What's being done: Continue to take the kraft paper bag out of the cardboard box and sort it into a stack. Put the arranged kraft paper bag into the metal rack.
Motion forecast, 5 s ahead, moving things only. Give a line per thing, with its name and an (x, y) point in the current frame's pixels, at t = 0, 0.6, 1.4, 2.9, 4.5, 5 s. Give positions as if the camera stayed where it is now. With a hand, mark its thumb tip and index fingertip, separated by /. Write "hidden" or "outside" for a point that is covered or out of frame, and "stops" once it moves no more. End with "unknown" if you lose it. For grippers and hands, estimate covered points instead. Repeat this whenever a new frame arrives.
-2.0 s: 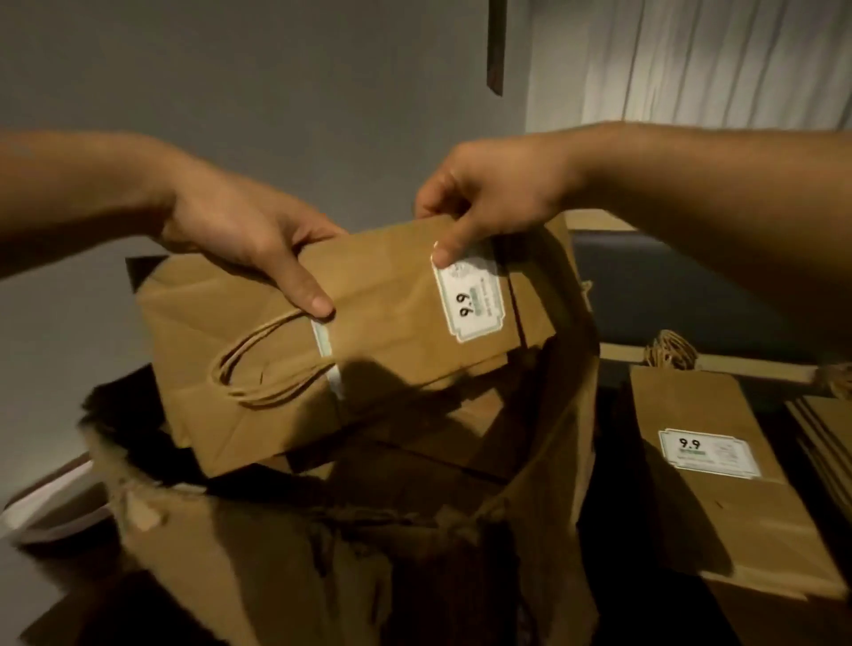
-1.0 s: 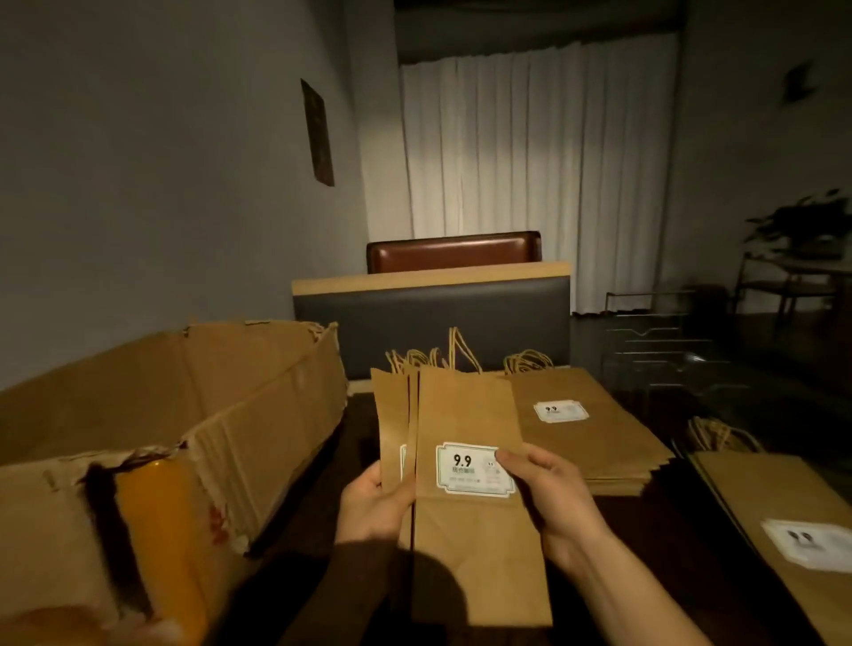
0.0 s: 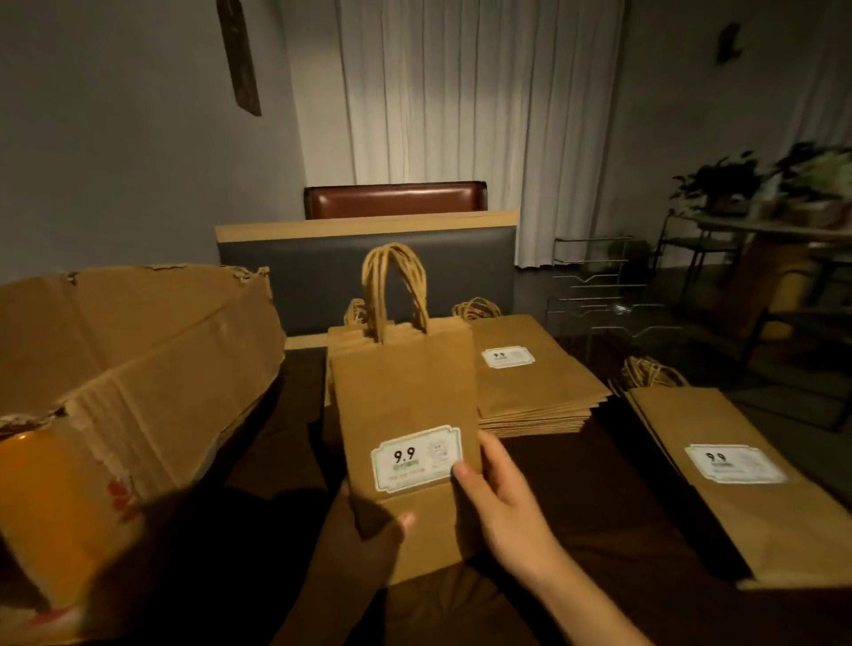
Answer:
small kraft paper bag: (410, 446) (739, 464) hidden hidden hidden hidden
stack of narrow kraft paper bags: (736, 480) (732, 476) (768, 446) (535, 532) (529, 503) (529, 503)
stack of wide kraft paper bags: (526, 373) (526, 373) (526, 373) (526, 373) (512, 341) (619, 157)
left hand: (414, 519)/(381, 464) (724, 464)/(693, 461) (744, 472)/(671, 394) (498, 513)/(486, 457) unknown
right hand: (455, 464)/(449, 430) (767, 453)/(767, 442) (790, 435)/(781, 429) (692, 456)/(740, 444) (555, 405)/(549, 390) (643, 225)/(647, 197)

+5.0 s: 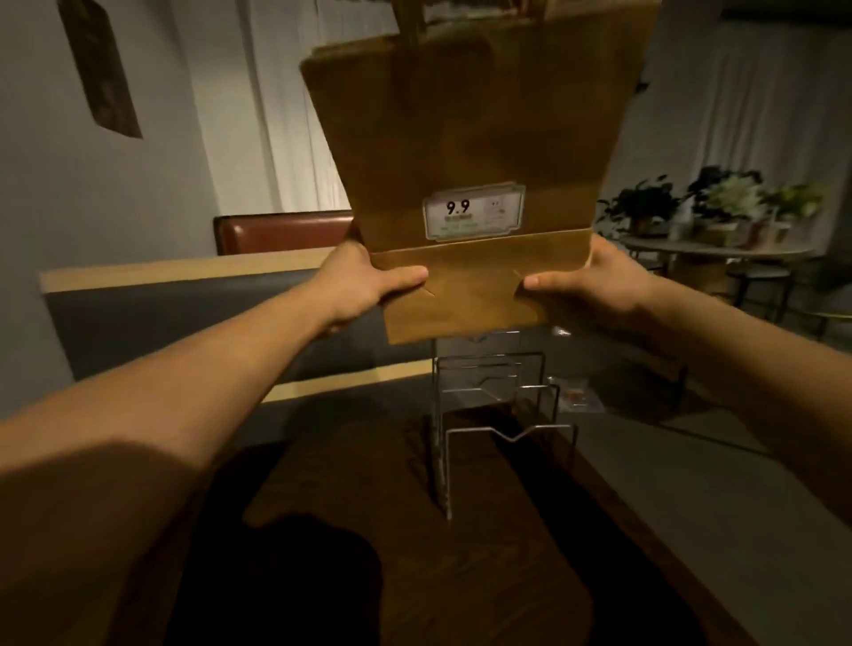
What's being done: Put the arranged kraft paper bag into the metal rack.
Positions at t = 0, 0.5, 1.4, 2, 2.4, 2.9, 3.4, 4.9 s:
stack of narrow kraft paper bags: outside outside outside outside outside outside (317, 631) (524, 286)
stack of wide kraft paper bags: (473, 180) (502, 285) (496, 333) (494, 287) stops
left hand: (432, 268)/(413, 241) (452, 343)/(443, 325) (439, 366)/(441, 356) (363, 614)/(357, 484) outside outside outside (493, 363)/(466, 310)
right hand: (524, 281)/(532, 238) (532, 353)/(529, 328) (555, 382)/(541, 370) (585, 382)/(562, 372) outside outside outside/(408, 599) (533, 360)/(529, 305)

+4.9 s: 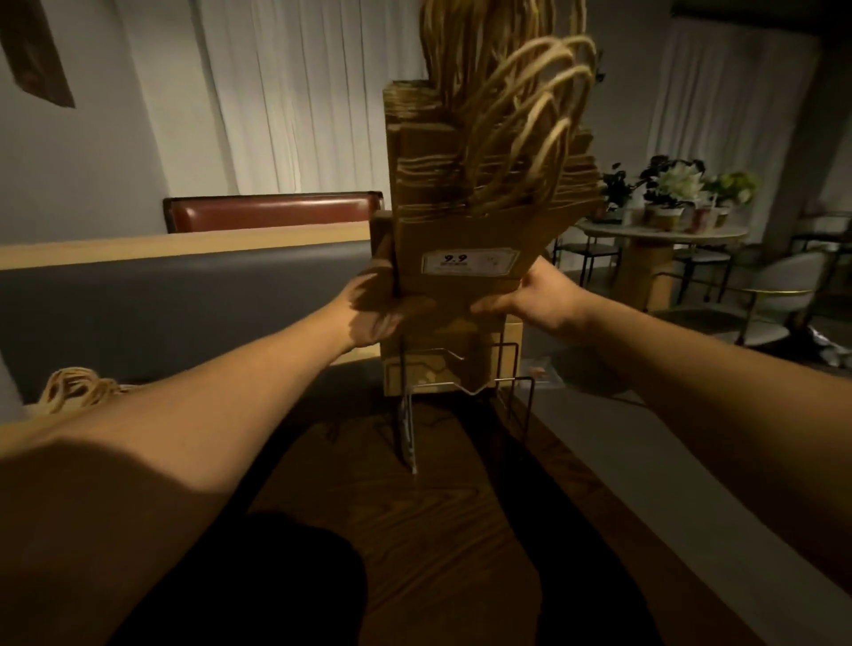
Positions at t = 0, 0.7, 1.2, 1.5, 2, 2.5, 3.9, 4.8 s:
stack of narrow kraft paper bags: (469, 240) (459, 284) (457, 334) (452, 343) (457, 349) (450, 354) stops
stack of narrow kraft paper bags: (60, 416) (60, 416) (60, 416) (60, 416) (60, 416) (60, 416) (210, 520) (237, 476)
left hand: (438, 312)/(416, 267) (439, 341)/(431, 342) (433, 314)/(409, 322) (422, 317)/(404, 315) (423, 269)/(425, 278) (114, 229)/(153, 241) outside/(12, 594) outside/(89, 519)
right hand: (478, 312)/(475, 260) (484, 347)/(474, 338) (498, 312)/(499, 317) (505, 316)/(493, 315) (482, 255)/(474, 274) (283, 233)/(318, 221) outside/(154, 571) outside/(228, 495)

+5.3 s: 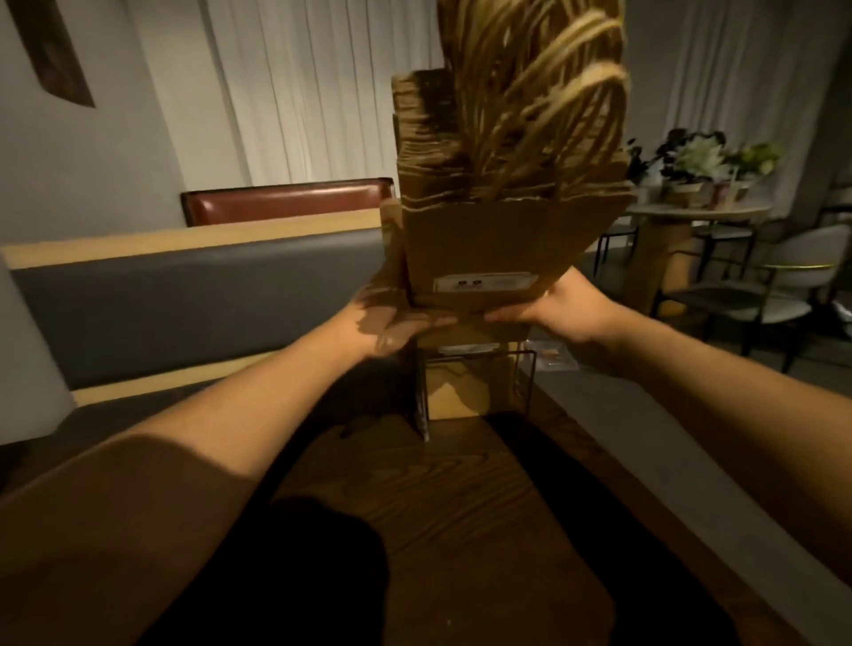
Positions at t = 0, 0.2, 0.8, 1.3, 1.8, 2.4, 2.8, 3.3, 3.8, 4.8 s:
stack of narrow kraft paper bags: (493, 240) (494, 251) (499, 280) (476, 296) (453, 314) (452, 321) (475, 329) (472, 356) stops

